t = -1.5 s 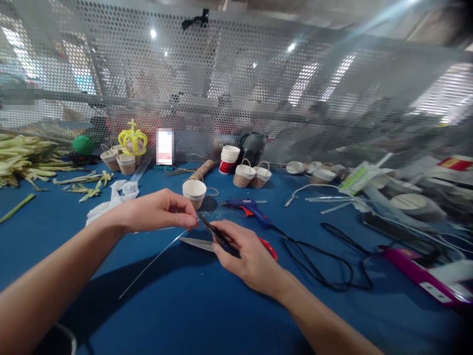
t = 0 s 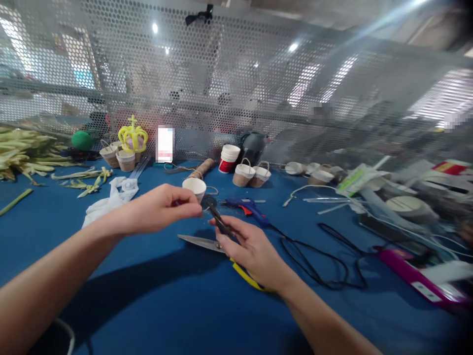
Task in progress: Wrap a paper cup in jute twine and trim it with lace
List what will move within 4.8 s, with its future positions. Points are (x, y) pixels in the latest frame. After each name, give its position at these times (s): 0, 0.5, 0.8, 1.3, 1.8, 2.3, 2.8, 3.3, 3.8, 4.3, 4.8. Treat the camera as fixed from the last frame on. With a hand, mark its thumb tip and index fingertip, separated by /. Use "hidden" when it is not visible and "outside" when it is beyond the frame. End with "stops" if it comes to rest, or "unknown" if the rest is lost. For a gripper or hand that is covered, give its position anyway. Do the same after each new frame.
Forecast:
thin metal wire strands: (205, 210) (192, 221) (183, 228) (190, 225) (196, 223) (202, 220) (197, 219) (205, 206) (205, 203) (199, 214) (198, 218)
left hand: (206, 213)/(199, 223) (195, 208)/(190, 216) (201, 215)/(196, 226) (201, 213)/(194, 223) (193, 207)/(190, 215) (208, 224)/(194, 230) (200, 214)/(194, 224) (203, 215)/(198, 224) (193, 204)/(189, 213) (203, 216)/(192, 222) (201, 214)/(202, 233)
right hand: (216, 234)/(208, 229) (213, 231)/(210, 227) (218, 233)/(211, 230) (217, 229)/(212, 224) (217, 227)/(214, 220) (220, 228)/(211, 221) (223, 227)/(214, 219) (221, 225)/(214, 218) (221, 223)/(217, 219) (211, 235)/(205, 223) (215, 238)/(204, 229)

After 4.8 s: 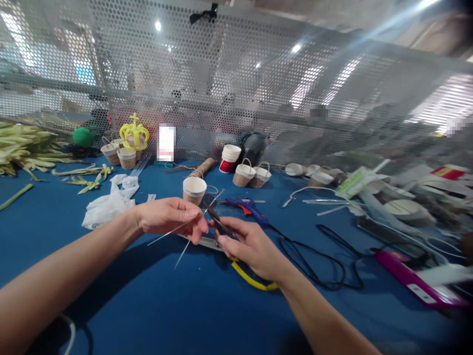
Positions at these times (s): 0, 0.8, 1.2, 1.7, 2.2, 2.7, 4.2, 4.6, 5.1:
thin metal wire strands: (199, 216) (199, 218) (207, 203) (207, 204) (203, 215) (206, 204) stops
left hand: (202, 212)/(203, 231) (205, 219)/(197, 224) (206, 220)/(197, 224) (198, 211)/(196, 219) (206, 219)/(200, 223) (198, 211)/(196, 218) (200, 210)/(196, 216) (201, 212)/(193, 224) (202, 204)/(198, 220)
right hand: (215, 236)/(204, 227) (217, 233)/(206, 225) (215, 229)/(208, 224) (215, 228)/(209, 223) (221, 228)/(209, 222) (213, 228)/(208, 221) (212, 232)/(208, 228) (214, 235)/(206, 230) (215, 231)/(208, 227)

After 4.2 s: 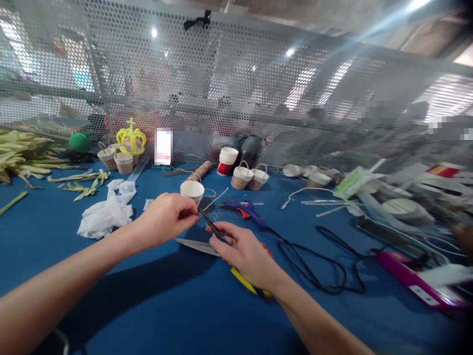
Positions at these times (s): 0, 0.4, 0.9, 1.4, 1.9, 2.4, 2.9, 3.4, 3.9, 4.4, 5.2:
left hand: (196, 215)/(192, 221) (196, 217)/(189, 229) (198, 209)/(194, 226) (195, 215)/(189, 223) (196, 218)/(195, 231) (195, 215)/(188, 224) (196, 221)/(194, 229) (195, 218)/(188, 224) (199, 222)/(188, 227) (196, 216)/(194, 231) (205, 219)/(193, 229)

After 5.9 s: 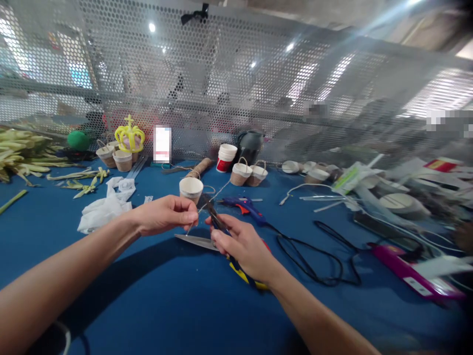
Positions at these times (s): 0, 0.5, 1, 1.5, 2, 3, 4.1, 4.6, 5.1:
thin metal wire strands: (207, 204) (209, 202) (211, 198) (211, 199) (212, 196) (212, 199) stops
left hand: (203, 219)/(189, 224) (199, 210)/(201, 219) (193, 209)/(191, 217) (204, 221)/(191, 226) (201, 205)/(199, 220) (195, 205)/(190, 215) (200, 203)/(198, 218) (194, 205)/(189, 214) (206, 216)/(190, 222)

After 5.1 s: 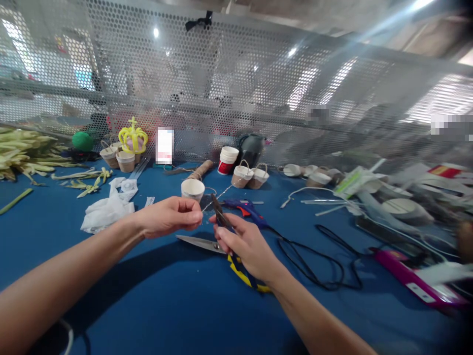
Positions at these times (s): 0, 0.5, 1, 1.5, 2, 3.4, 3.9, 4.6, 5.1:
thin metal wire strands: (213, 201) (214, 201) (215, 198) (216, 200) (220, 202) (232, 198) (232, 198) (233, 193) (229, 196)
left hand: (208, 217)/(192, 223) (203, 209)/(195, 220) (198, 210)/(194, 218) (203, 217)/(191, 222) (202, 214)/(199, 229) (204, 211)/(194, 215) (196, 208)/(196, 217) (208, 212)/(198, 217) (204, 219)/(197, 223)
right hand: (215, 228)/(209, 223) (218, 226)/(211, 222) (214, 225)/(211, 220) (210, 231)/(205, 224) (215, 233)/(205, 228) (210, 229)/(209, 223) (209, 227)/(208, 225) (212, 226)/(210, 225) (211, 236)/(206, 228)

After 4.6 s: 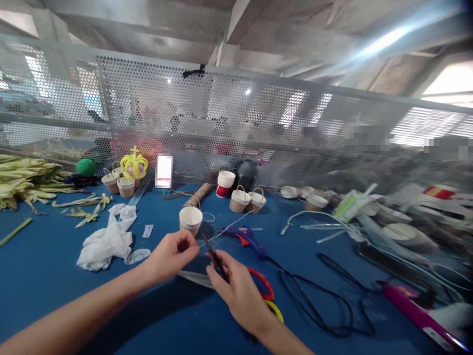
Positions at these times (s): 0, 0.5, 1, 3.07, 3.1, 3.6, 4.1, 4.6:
dark-handled pliers: (217, 262) (215, 270) (210, 267) (212, 207) (212, 208) (211, 217) stops
thin metal wire strands: (227, 228) (223, 232) (211, 228) (196, 198) (197, 198) (209, 227) (223, 229) (223, 228)
left hand: (203, 249)/(193, 254) (198, 260)/(191, 262) (190, 254)/(183, 254) (184, 224)/(177, 228) (184, 225)/(178, 228) (193, 252)/(183, 253) (193, 262)/(200, 253) (198, 250)/(196, 255)
right hand: (207, 265)/(205, 261) (205, 276)/(201, 266) (202, 276)/(200, 254) (205, 207)/(204, 203) (205, 207)/(204, 203) (205, 225)/(208, 230) (210, 230)/(212, 237) (206, 231)/(209, 241)

